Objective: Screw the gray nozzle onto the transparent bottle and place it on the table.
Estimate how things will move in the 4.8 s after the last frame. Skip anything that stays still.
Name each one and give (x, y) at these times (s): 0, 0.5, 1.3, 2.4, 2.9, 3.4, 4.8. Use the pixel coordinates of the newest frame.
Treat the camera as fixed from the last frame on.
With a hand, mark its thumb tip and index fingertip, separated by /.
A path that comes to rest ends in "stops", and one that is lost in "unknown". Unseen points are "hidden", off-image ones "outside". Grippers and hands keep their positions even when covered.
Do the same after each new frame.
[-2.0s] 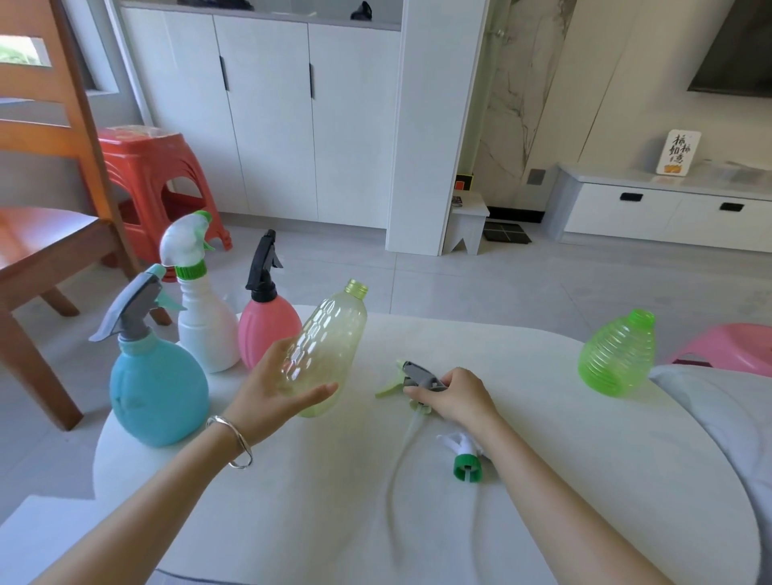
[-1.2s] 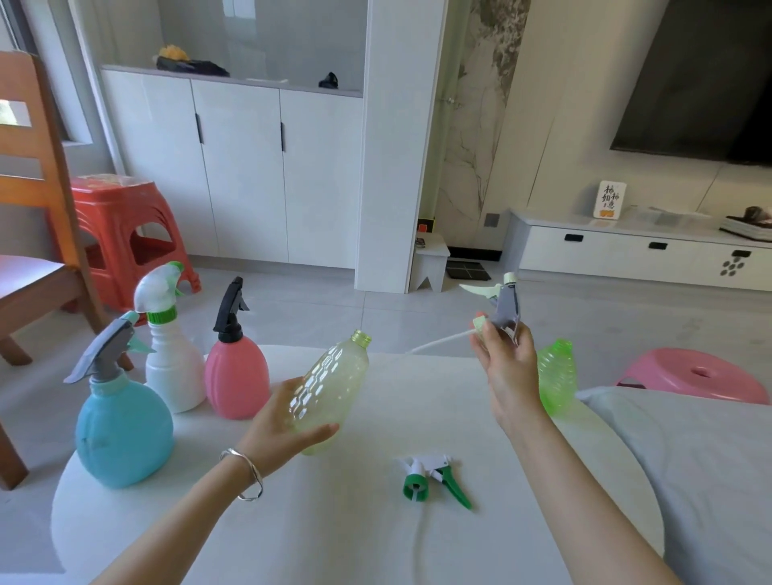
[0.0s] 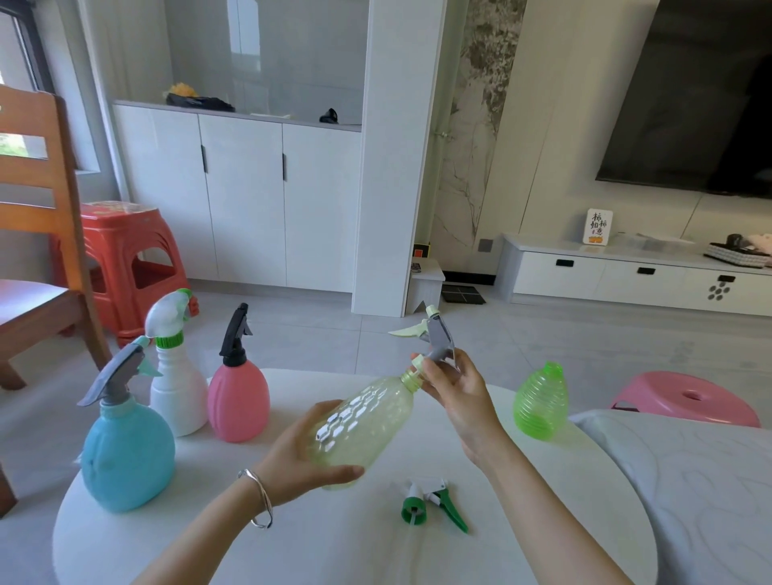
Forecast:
transparent pale yellow bottle: (362, 426) (366, 423) (361, 401) (348, 409) (355, 398) (357, 388) (356, 384)
left hand: (361, 472)/(349, 405) (353, 447)/(352, 401) (339, 388)/(345, 395) (319, 386)/(351, 428) (332, 393)/(343, 391) (346, 415)/(341, 385) (339, 410)/(324, 360)
right hand: (423, 360)/(426, 356) (423, 363)/(413, 350) (430, 350)/(419, 343) (416, 345)/(402, 336) (426, 347)/(415, 342) (428, 344)/(418, 338) (427, 349)/(421, 344)

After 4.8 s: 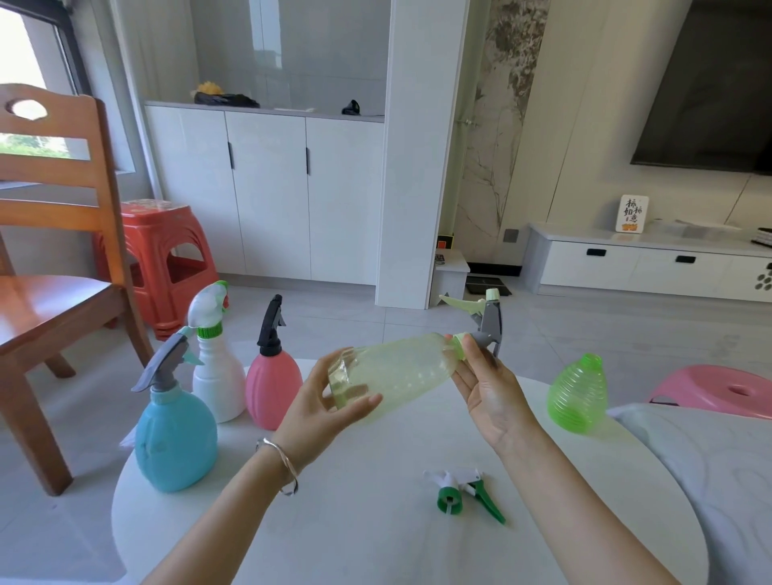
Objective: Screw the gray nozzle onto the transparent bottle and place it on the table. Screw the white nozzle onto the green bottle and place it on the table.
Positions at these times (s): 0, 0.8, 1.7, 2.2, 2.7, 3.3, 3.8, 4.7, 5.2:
transparent pale yellow bottle: (393, 374) (326, 357) (257, 388) (243, 436) stops
gray spray nozzle: (486, 323) (408, 268) (287, 284) (249, 348) (248, 352) (230, 353) stops
green ribbed bottle: (578, 394) (578, 394) (578, 394) (578, 394) (578, 394) (578, 394) (578, 394) (568, 395) (481, 399)
left hand: (378, 399)/(360, 350) (268, 349)/(323, 363) (141, 360)/(100, 330) (187, 446)/(159, 402) (185, 446)/(160, 406) (166, 373)/(121, 328) (400, 405)/(381, 356) (488, 417)/(460, 377) (464, 434)/(429, 379)
right hand: (464, 339)/(457, 334) (368, 292)/(364, 292) (230, 392)/(260, 346) (210, 447)/(244, 394) (208, 450)/(243, 394) (217, 424)/(261, 366) (467, 405)/(499, 363) (554, 389)/(597, 374) (474, 396)/(501, 380)

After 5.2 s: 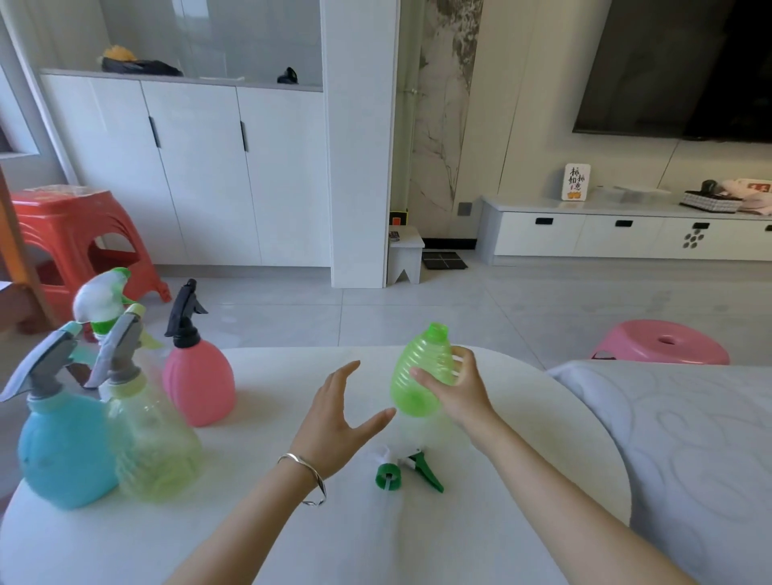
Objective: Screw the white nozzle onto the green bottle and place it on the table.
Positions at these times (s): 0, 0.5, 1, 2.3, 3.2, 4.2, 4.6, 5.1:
green ribbed bottle: (423, 372) (322, 399) (291, 410) (296, 415) (329, 403) (344, 379) (344, 372) (333, 378)
white spray nozzle with green trigger: (402, 467) (402, 467) (400, 467) (461, 328) (415, 342) (432, 340) (434, 339) (424, 328)
left hand: (395, 410)/(361, 356) (337, 449)/(307, 384) (299, 460)/(272, 393) (306, 457)/(275, 398) (330, 446)/(319, 372) (352, 419)/(320, 353) (330, 389)/(324, 362) (312, 376)/(334, 372)
right hand: (409, 369)/(439, 350) (399, 395)/(404, 387) (372, 457)/(411, 460) (438, 327)/(439, 321) (380, 357)/(383, 343) (394, 351)/(398, 341) (390, 345)/(396, 337) (381, 339)/(386, 326)

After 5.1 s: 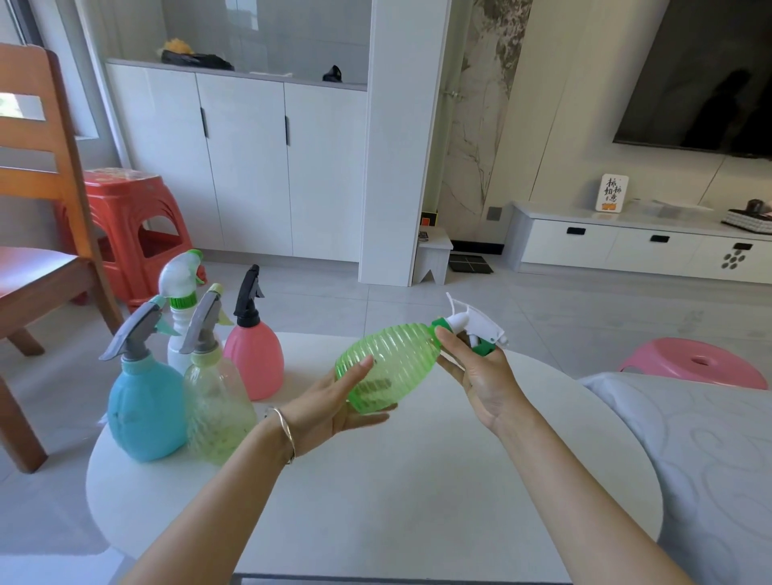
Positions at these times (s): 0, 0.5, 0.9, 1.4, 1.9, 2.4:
green ribbed bottle: (387, 365) (389, 348) (363, 364) (216, 362) (122, 475) (135, 490)
white spray nozzle with green trigger: (476, 326) (480, 312) (466, 299) (221, 214) (117, 370) (141, 393)
left hand: (374, 361)/(386, 360) (391, 374)/(369, 335) (328, 356)/(349, 331) (233, 415)/(201, 314) (139, 513)/(121, 430) (151, 521)/(135, 445)
right hand: (436, 333)/(439, 321) (445, 316)/(446, 306) (426, 316)/(419, 295) (227, 332)/(246, 311) (112, 479)/(156, 430) (133, 492)/(167, 448)

